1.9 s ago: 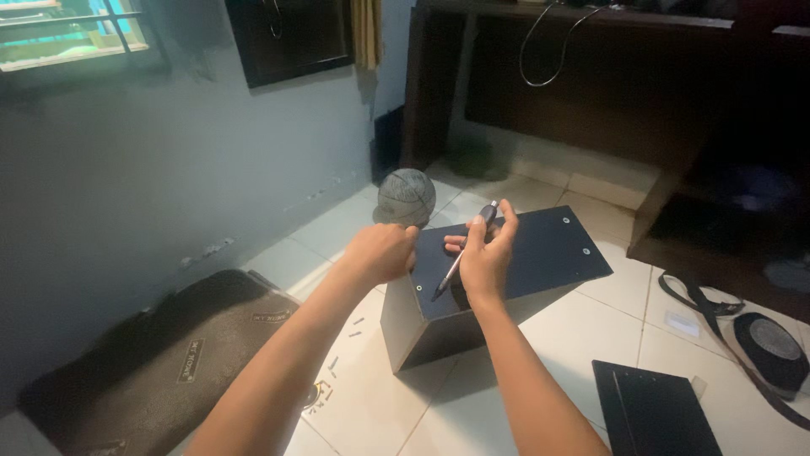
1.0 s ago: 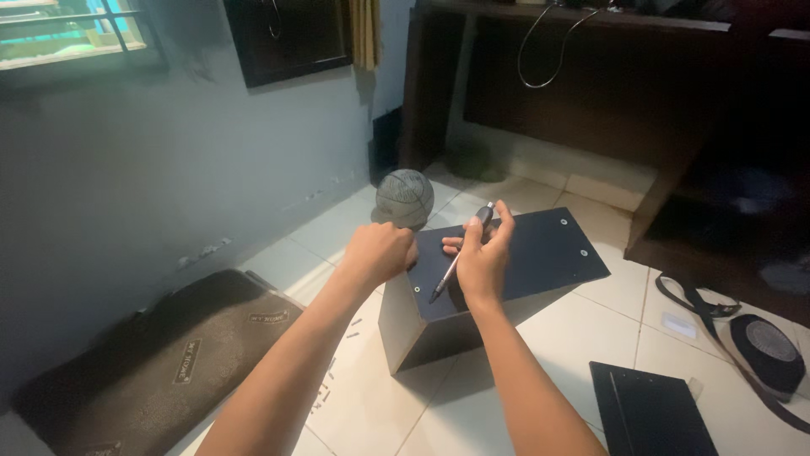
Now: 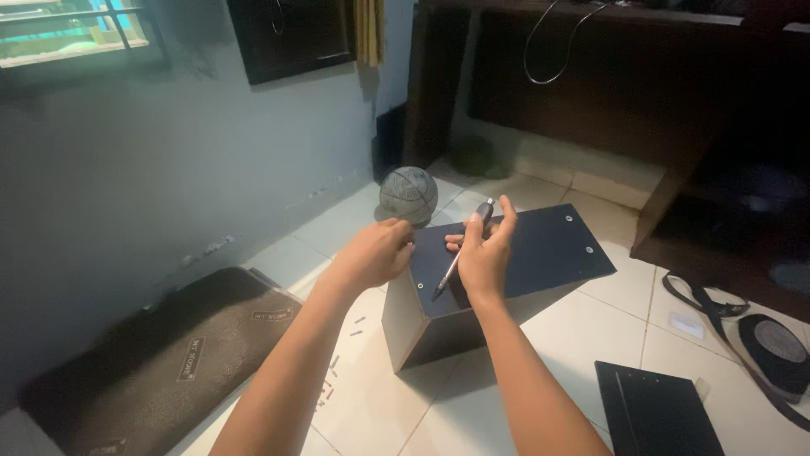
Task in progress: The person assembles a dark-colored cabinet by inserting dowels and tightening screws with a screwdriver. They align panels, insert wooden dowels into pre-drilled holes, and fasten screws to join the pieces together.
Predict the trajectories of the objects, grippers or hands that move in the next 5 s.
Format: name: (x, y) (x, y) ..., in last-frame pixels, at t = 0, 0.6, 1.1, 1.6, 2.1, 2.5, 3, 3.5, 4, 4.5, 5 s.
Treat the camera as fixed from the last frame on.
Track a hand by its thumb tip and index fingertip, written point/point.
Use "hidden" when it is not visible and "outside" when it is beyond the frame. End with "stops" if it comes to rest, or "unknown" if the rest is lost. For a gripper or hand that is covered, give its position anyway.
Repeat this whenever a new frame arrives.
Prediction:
black-handled screwdriver: (464, 246) (465, 244) (464, 244) (464, 242) (464, 241) (462, 242) (463, 245) (467, 251) (467, 252) (467, 245) (461, 225)
small silver screw: hidden hidden hidden hidden (356, 234) (349, 333) (345, 400) hidden hidden hidden (337, 374)
left hand: (410, 247)/(408, 238) (413, 245)/(407, 241) (420, 241)/(403, 241) (412, 244)/(409, 238) (407, 227)/(397, 229) (364, 304)/(362, 310) (339, 397)/(339, 399) (321, 414)/(326, 423) (320, 417)/(326, 423) (293, 396)/(309, 399) (441, 323)/(413, 270)
right hand: (477, 216)/(501, 196) (475, 216)/(499, 196) (474, 215)/(499, 195) (475, 214)/(498, 195) (474, 213)/(496, 195) (470, 210)/(490, 192) (468, 213)/(469, 198) (469, 220)/(471, 203) (468, 223)/(473, 205) (468, 226)/(481, 197) (459, 212)/(502, 187)

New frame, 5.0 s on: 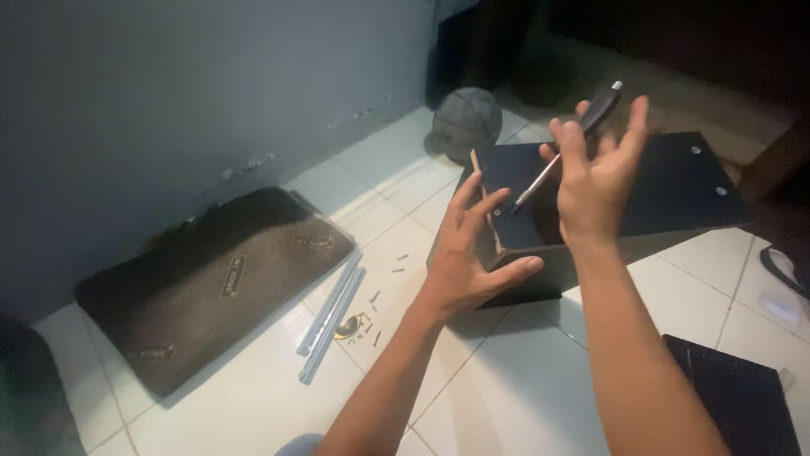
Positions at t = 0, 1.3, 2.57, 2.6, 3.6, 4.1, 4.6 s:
black-handled screwdriver: (567, 144) (572, 138) (543, 129) (545, 129) (564, 138) (555, 156) (550, 152)
left hand: (531, 262)/(501, 194) (527, 234)/(499, 200) (533, 237)/(501, 197) (533, 238)/(501, 197) (531, 231)/(479, 179) (529, 225)/(482, 172) (519, 225)/(479, 177)
right hand: (572, 126)/(636, 95) (584, 127)/(612, 94) (530, 129)/(571, 83) (534, 129)/(571, 86) (558, 125)/(614, 56) (569, 117)/(584, 99) (556, 129)/(571, 111)

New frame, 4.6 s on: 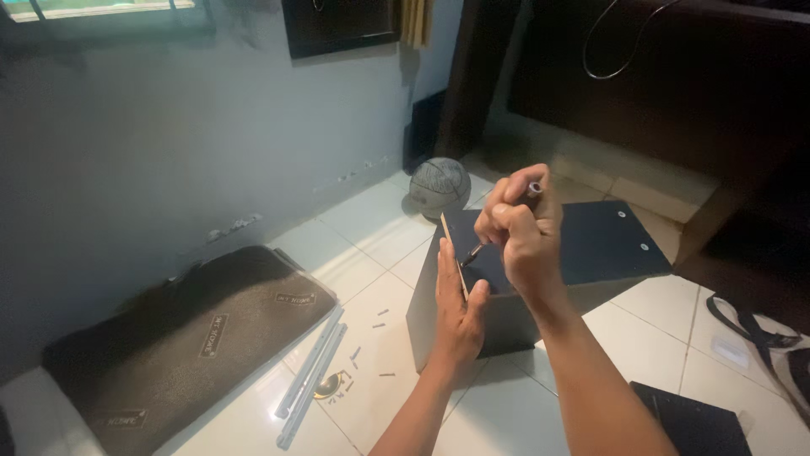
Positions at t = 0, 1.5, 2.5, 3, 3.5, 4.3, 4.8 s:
left hand: (483, 285)/(446, 243) (467, 215)/(457, 235) (462, 214)/(458, 229) stops
right hand: (502, 209)/(511, 196) (512, 183)/(516, 187) (510, 171)/(508, 176) (508, 178)/(509, 183) (506, 181)/(512, 189) (509, 172)/(514, 190) (474, 183)/(504, 193)

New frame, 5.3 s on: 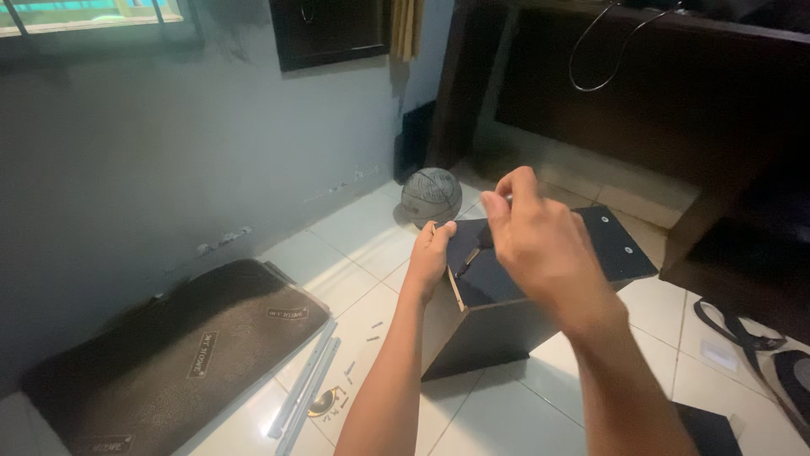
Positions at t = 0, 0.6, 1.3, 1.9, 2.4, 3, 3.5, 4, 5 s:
right hand: (486, 193)/(501, 195) (465, 211)/(480, 202) (508, 187)/(528, 185) (502, 176)/(510, 182) (517, 191)/(505, 210) (510, 191)/(499, 199) (490, 193)/(504, 200) (496, 188)/(507, 189) (495, 199)/(510, 189)

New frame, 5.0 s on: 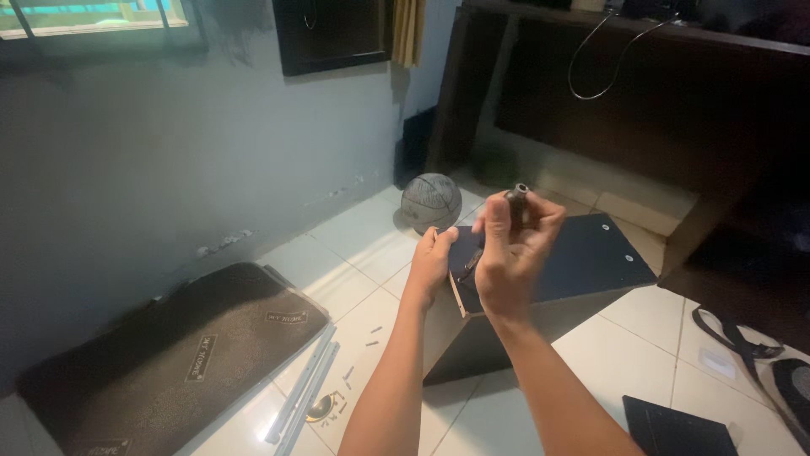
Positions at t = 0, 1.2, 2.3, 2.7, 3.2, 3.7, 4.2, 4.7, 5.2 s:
right hand: (494, 207)/(510, 197) (496, 211)/(511, 201) (498, 217)/(498, 209) (490, 216)/(502, 204) (498, 211)/(500, 206) (495, 212)/(502, 206) (492, 216)/(494, 212) (492, 216)/(489, 207) (507, 216)/(490, 197)

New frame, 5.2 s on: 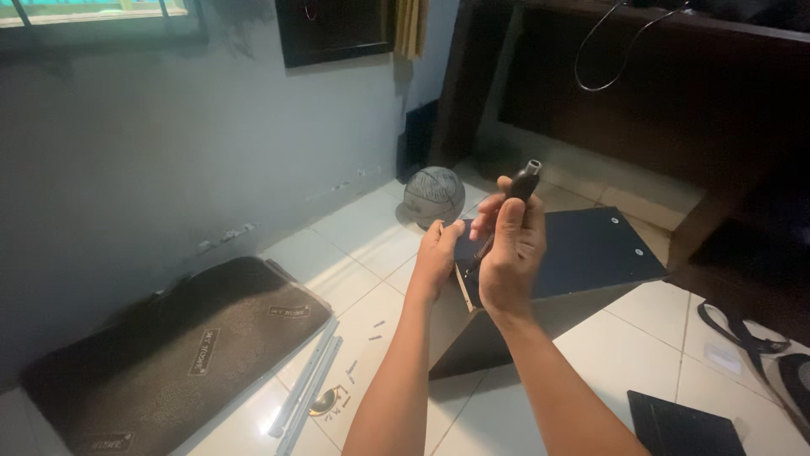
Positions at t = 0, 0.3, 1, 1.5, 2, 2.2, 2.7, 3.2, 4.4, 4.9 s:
black-handled screwdriver: (501, 219) (521, 211) (465, 269) (465, 269) (465, 268) (467, 269) (469, 270) (471, 270) (473, 274) (516, 272)
right hand: (515, 208)/(497, 189) (517, 200)/(503, 182) (458, 271)/(471, 274) (463, 274)/(474, 276) (461, 273)/(474, 274) (461, 272)/(470, 267) (462, 278)/(470, 269) (466, 279)/(463, 267) (461, 279)/(464, 266) (491, 272)/(489, 267)

